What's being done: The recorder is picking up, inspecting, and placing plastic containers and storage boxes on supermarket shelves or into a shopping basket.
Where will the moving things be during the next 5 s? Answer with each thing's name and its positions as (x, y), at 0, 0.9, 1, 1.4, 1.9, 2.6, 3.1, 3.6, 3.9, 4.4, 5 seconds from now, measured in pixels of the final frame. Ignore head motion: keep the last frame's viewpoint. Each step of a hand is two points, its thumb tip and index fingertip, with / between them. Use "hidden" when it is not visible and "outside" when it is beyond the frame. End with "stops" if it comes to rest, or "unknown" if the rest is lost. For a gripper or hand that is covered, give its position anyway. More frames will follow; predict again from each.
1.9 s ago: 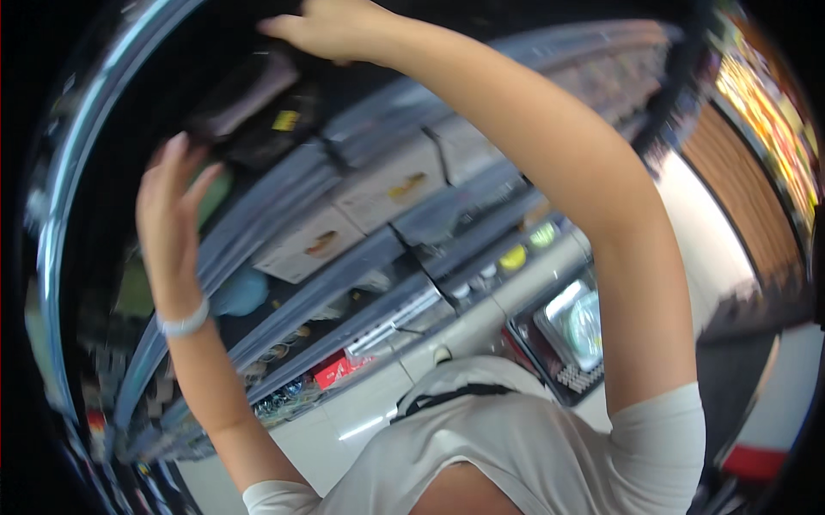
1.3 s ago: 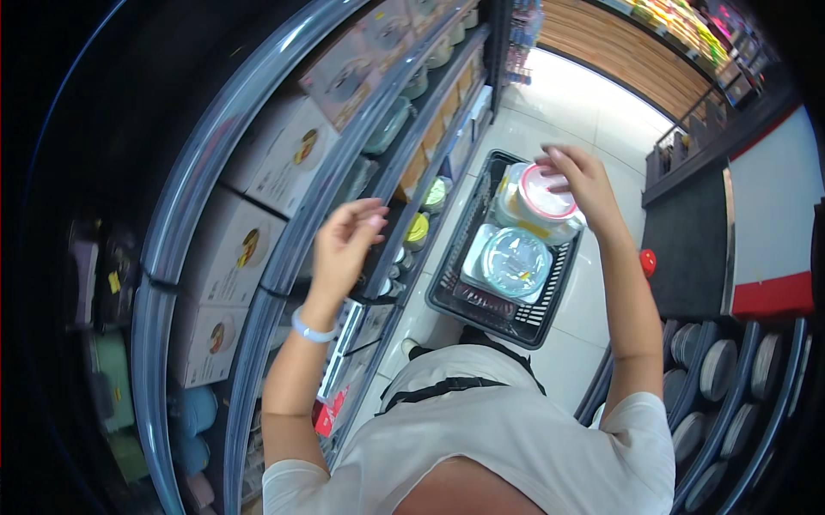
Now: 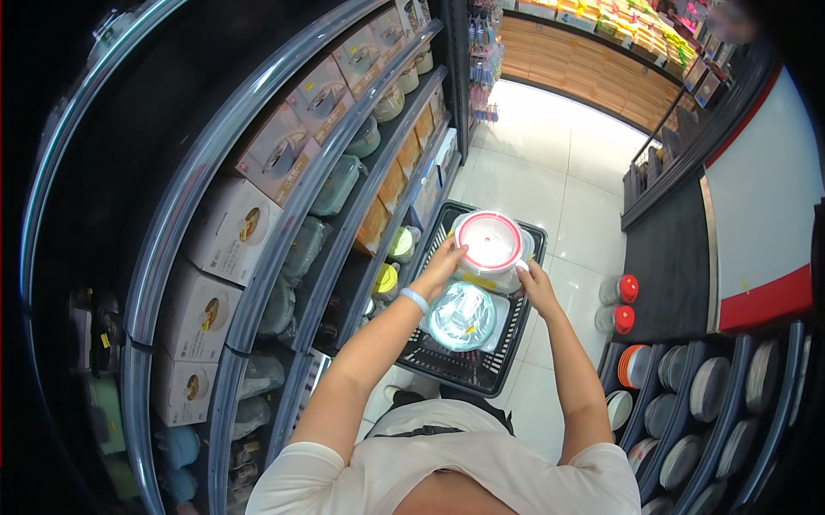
white handled bowl with pink lid: (490, 245) (145, 175) (133, 180) (114, 222) (123, 232) stops
round glass container with teal lid: (460, 317) (460, 317) (460, 317) (460, 317) (460, 317) (460, 317) (460, 317) (462, 318) (464, 319) (452, 324) (262, 107)
left hand: (469, 245)/(466, 236) (151, 242)/(127, 185) (134, 244)/(116, 192) (107, 259)/(110, 238) (114, 262)/(124, 249) (134, 324)/(105, 293) (400, 314)/(397, 301) (441, 323)/(443, 316) (438, 328)/(441, 321) (428, 337)/(421, 320) (238, 133)/(249, 123)
right hand: (518, 269)/(517, 272) (250, 84)/(267, 105) (221, 86)/(239, 104) (139, 140)/(145, 150) (140, 160)/(151, 166) (147, 147)/(155, 130) (469, 259)/(473, 255) (482, 325)/(490, 319) (484, 325)/(491, 321) (474, 330)/(482, 331) (337, 76)/(346, 83)

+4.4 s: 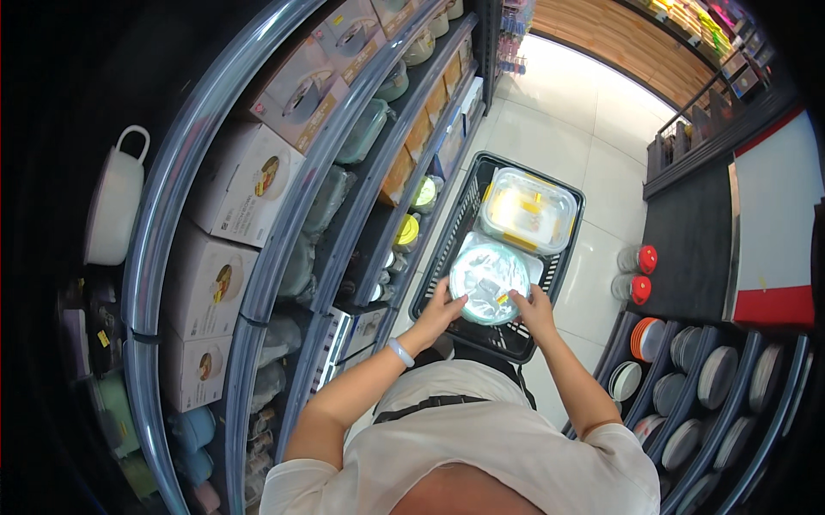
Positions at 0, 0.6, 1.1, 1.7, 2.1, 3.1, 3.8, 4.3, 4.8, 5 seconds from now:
round glass container with teal lid: (490, 283) (315, 12) (182, 44) (182, 69) (176, 71) stops
round glass container with teal lid: hidden (473, 299) (473, 299) (473, 299) (473, 299) (504, 277) (486, 292) (213, 96) (129, 53) (158, 37)
left hand: (465, 298)/(456, 278) (267, 49)/(277, 46) (151, 56)/(165, 60) (158, 80)/(166, 78) (123, 178)/(132, 151) (479, 273)/(473, 265) (462, 302)/(451, 281) (206, 131)/(229, 113) (100, 75)/(115, 77) (115, 71)/(124, 67)
right hand: (512, 291)/(517, 292) outside/(410, 3) outside (205, 18)/(217, 26) outside (527, 277)/(535, 273) (512, 283)/(512, 280) (353, 16)/(347, 18) outside outside

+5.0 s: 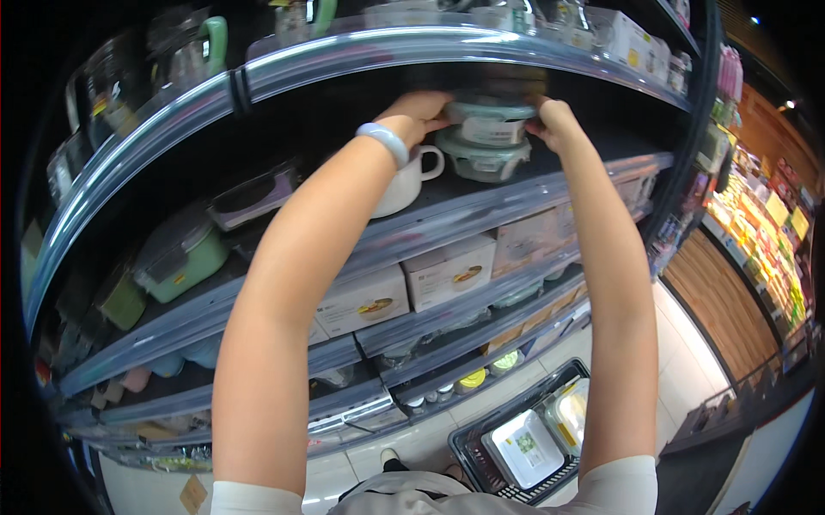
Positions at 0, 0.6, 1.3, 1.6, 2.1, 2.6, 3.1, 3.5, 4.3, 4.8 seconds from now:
clear container with yellow clips: (572, 415) (572, 415) (572, 415) (572, 415) (572, 415) (572, 415) (572, 415) (572, 415) (556, 426) (557, 424)
left hand: (443, 95)/(443, 98) (493, 205)/(463, 152) (421, 479)/(424, 472) (461, 507)/(464, 500) (604, 492)/(605, 486) (635, 429)/(632, 426) (617, 398)/(613, 393) (622, 374)/(614, 372) (579, 448)/(568, 465) (582, 439)/(575, 442)
right hand: (518, 91)/(513, 96) (585, 168)/(591, 163) (573, 500)/(574, 497) (580, 508)/(581, 504) (661, 482)/(660, 480) (655, 413)/(652, 412) (617, 381)/(613, 382) (609, 346)/(605, 349) (566, 373)/(556, 373) (551, 395)/(539, 396)

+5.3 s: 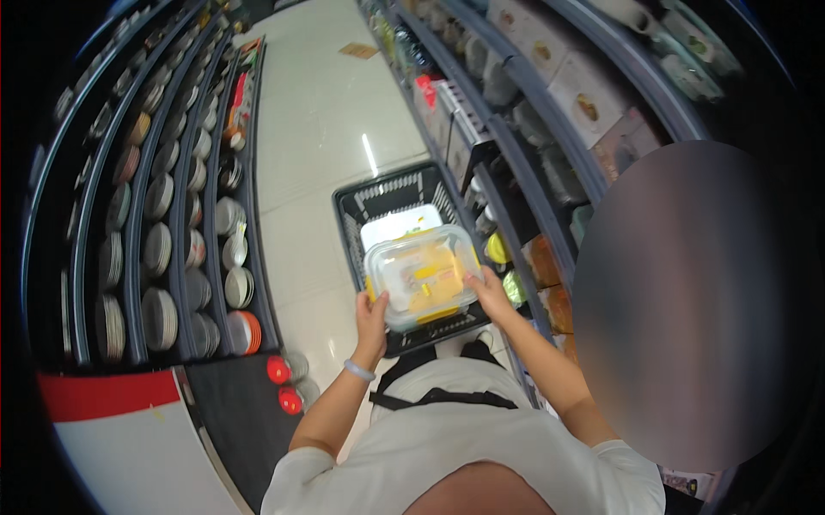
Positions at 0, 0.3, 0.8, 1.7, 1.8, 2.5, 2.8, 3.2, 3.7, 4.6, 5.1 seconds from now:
clear container with yellow clips: (423, 276) (474, 223) (751, 152) (734, 168) (732, 166) (735, 166) (737, 167) (745, 175) stops
rectangular glass container with teal lid: hidden (418, 297) (418, 297) (418, 297) (418, 297) (418, 297) (418, 297) (418, 297) (418, 297) (418, 280) (508, 206)
left hand: (382, 295)/(380, 293) (400, 224)/(400, 219) (718, 51)/(708, 65) (708, 88)/(705, 103) (708, 88)/(703, 102) (707, 98)/(695, 102) (707, 97)/(694, 104) (647, 82)/(637, 79) (363, 278)/(359, 276) (387, 300)/(377, 287) (417, 225)/(415, 196)
right hand: (465, 277)/(467, 269) (529, 254)/(550, 215) (793, 227)/(778, 210) (768, 208)/(755, 210) (765, 208)/(754, 210) (763, 213)/(753, 215) (764, 214)/(753, 214) (791, 243)/(802, 240) (477, 268)/(486, 253) (461, 278)/(460, 271) (548, 278)/(587, 213)

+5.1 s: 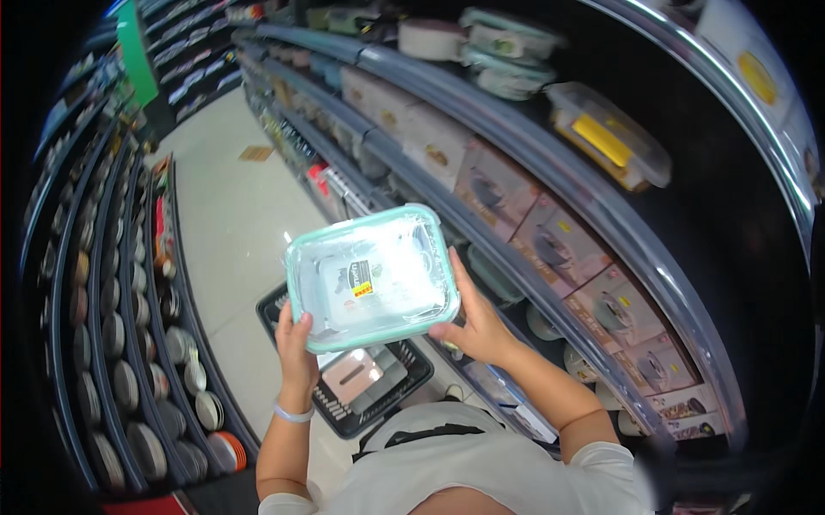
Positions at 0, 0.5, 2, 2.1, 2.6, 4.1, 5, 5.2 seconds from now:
rectangular glass container with teal lid: (371, 278) (612, 118) (630, 105) (625, 107) (637, 108) stops
white-lidded box with green label: (339, 321) (339, 321) (339, 321) (339, 321) (339, 321) (339, 331) (347, 293) (405, 284)
left hand: (310, 317)/(307, 290) (515, 44)/(523, 66) (565, 33)/(562, 60) (559, 37)/(555, 65) (337, 204)/(364, 204) (318, 357)/(320, 357) (301, 342)/(294, 326) (331, 346)/(322, 321)
right hand: (430, 326)/(456, 253) (652, 203)/(703, 160) (640, 164)/(662, 144) (641, 165)/(663, 146) (692, 272)/(716, 236) (370, 335)/(374, 320) (401, 311)/(411, 292) (474, 329)/(493, 294)

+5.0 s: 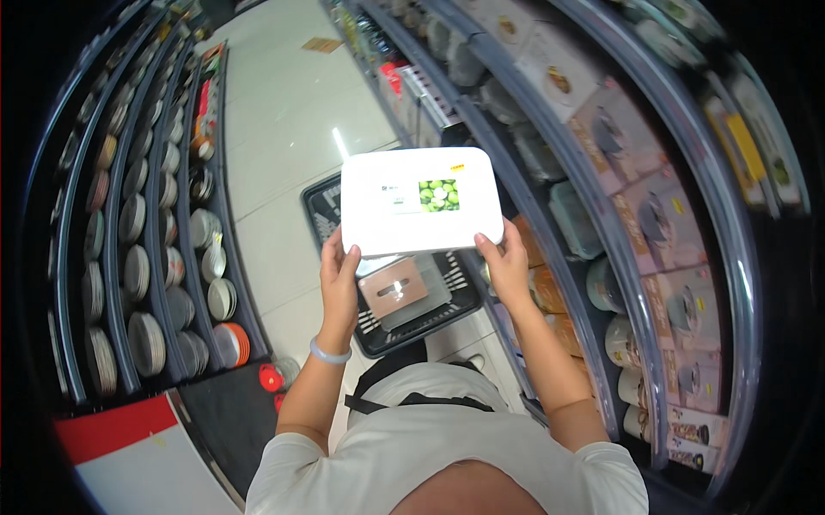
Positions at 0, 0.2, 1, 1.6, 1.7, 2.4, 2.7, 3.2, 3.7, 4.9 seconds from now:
white-lidded box with green label: (420, 201) (520, 214) (797, 322) (778, 292) stops
white-lidded box with green label: (379, 263) (379, 263) (379, 263) (379, 263) (379, 263) (379, 263) (379, 263) (379, 263) (391, 258) (469, 193)
left hand: (353, 248)/(346, 228) (402, 263)/(394, 228) (795, 273)/(788, 249) (769, 222)/(754, 214) (768, 222)/(753, 213) (777, 244)/(765, 206) (555, 230)/(554, 219) (365, 275)/(360, 275) (363, 267)/(361, 273) (410, 252)/(388, 203)
right hand: (480, 237)/(492, 218) (567, 282)/(591, 250) (783, 378)/(784, 371) (777, 349)/(772, 349) (778, 349)/(773, 350) (778, 357)/(785, 360) (755, 379)/(766, 373) (477, 249)/(479, 236) (414, 254)/(426, 239) (557, 265)/(602, 223)

